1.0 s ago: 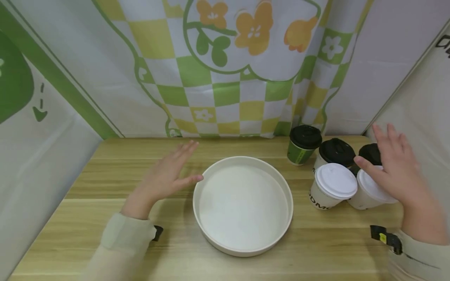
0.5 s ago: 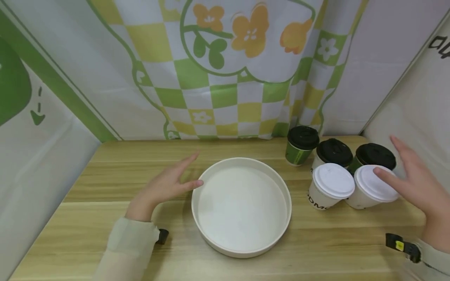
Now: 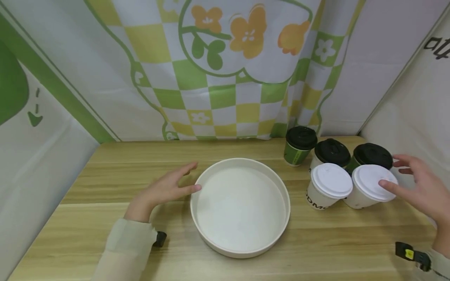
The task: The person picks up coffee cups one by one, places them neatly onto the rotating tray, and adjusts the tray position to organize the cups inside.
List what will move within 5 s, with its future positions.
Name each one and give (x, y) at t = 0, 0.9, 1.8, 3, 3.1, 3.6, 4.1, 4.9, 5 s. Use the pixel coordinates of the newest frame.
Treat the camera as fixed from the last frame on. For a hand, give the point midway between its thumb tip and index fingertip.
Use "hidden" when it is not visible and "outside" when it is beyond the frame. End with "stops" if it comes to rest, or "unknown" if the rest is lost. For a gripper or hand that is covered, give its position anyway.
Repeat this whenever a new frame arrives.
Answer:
white coffee cup with white lid: (369, 187) (368, 186) (369, 186) (381, 163) (380, 160) (377, 149) (357, 143) (311, 160) (308, 163)
left hand: (194, 173) (199, 180) (200, 185) stops
right hand: (375, 166) (363, 178) (363, 177) (375, 153) (376, 150) (374, 141) (352, 138) (307, 157) (302, 158)

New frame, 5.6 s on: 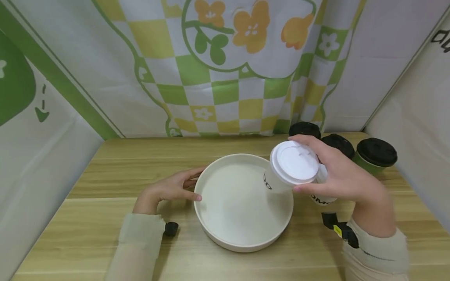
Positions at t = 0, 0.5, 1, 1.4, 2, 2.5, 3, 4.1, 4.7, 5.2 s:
white coffee cup with white lid: (290, 168) (280, 176) (260, 192) (249, 206) (241, 219) stops
right hand: (283, 164) (272, 171) (251, 188) (241, 202) (234, 215) (232, 218) (233, 211) (269, 174) (297, 163) (308, 167)

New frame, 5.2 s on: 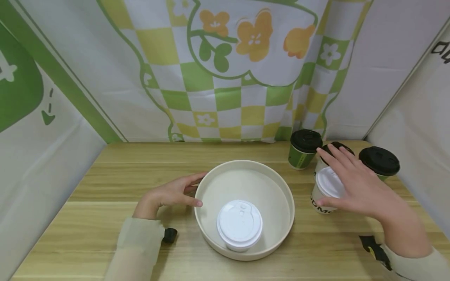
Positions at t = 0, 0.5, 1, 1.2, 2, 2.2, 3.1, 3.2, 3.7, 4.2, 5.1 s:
white coffee cup with white lid: (240, 226) (240, 226) (240, 226) (240, 226) (240, 226) (240, 226) (240, 226) (240, 226) (234, 224) stops
white coffee cup with white lid and black lettering: (328, 190) (328, 190) (331, 190) (331, 190) (334, 194) (335, 194) (333, 191) (330, 190) (325, 189) (324, 190) (321, 182)
right hand: (310, 174) (310, 178) (312, 182) (314, 183) (320, 186) (320, 188) (318, 185) (316, 185) (309, 183) (308, 184) (310, 178)

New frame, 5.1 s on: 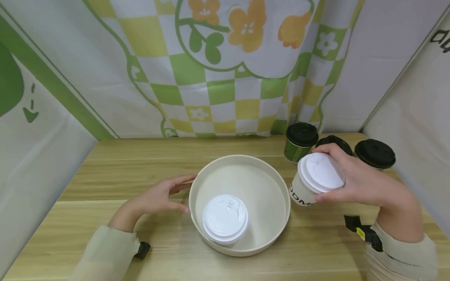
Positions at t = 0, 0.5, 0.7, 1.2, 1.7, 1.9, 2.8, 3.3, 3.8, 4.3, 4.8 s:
white coffee cup with white lid: (226, 220) (224, 220) (222, 219) (218, 218) (215, 216) (215, 215) (214, 214) (211, 211) (209, 208) stops
white coffee cup with white lid and black lettering: (316, 179) (316, 179) (318, 178) (318, 178) (317, 179) (316, 179) (315, 179) (314, 179) (305, 178) (292, 180) (276, 191)
right hand: (306, 174) (304, 173) (306, 171) (305, 171) (304, 172) (303, 173) (302, 173) (300, 175) (293, 174) (278, 177) (263, 188)

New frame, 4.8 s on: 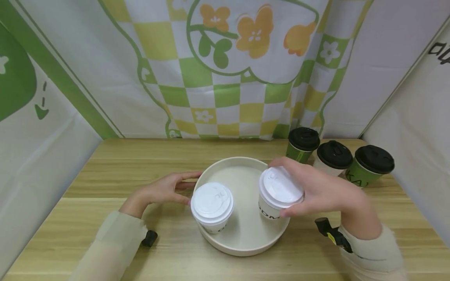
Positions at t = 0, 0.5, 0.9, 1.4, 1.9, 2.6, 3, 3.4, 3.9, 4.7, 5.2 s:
white coffee cup with white lid and black lettering: (279, 192) (268, 206) (261, 213) (253, 219) stops
right hand: (267, 189) (256, 203) (250, 212) (242, 220) (241, 222) (245, 211) (258, 198) (266, 187) (280, 171) (310, 155) (333, 147)

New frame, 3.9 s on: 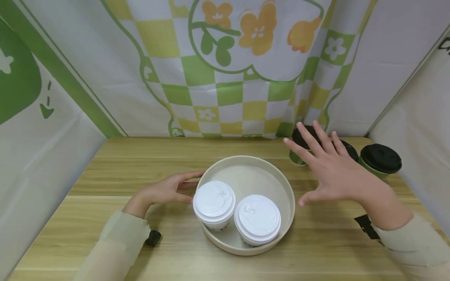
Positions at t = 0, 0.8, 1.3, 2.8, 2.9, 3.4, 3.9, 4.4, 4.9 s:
large green coffee cup with black lid: (378, 164) (378, 164) (378, 164) (378, 164) (378, 164) (380, 163) (382, 163) (387, 166) (393, 165)
right hand: (283, 171) (314, 154) (338, 146) (369, 151) (370, 151) (370, 155) (370, 157) (375, 157) (382, 154)

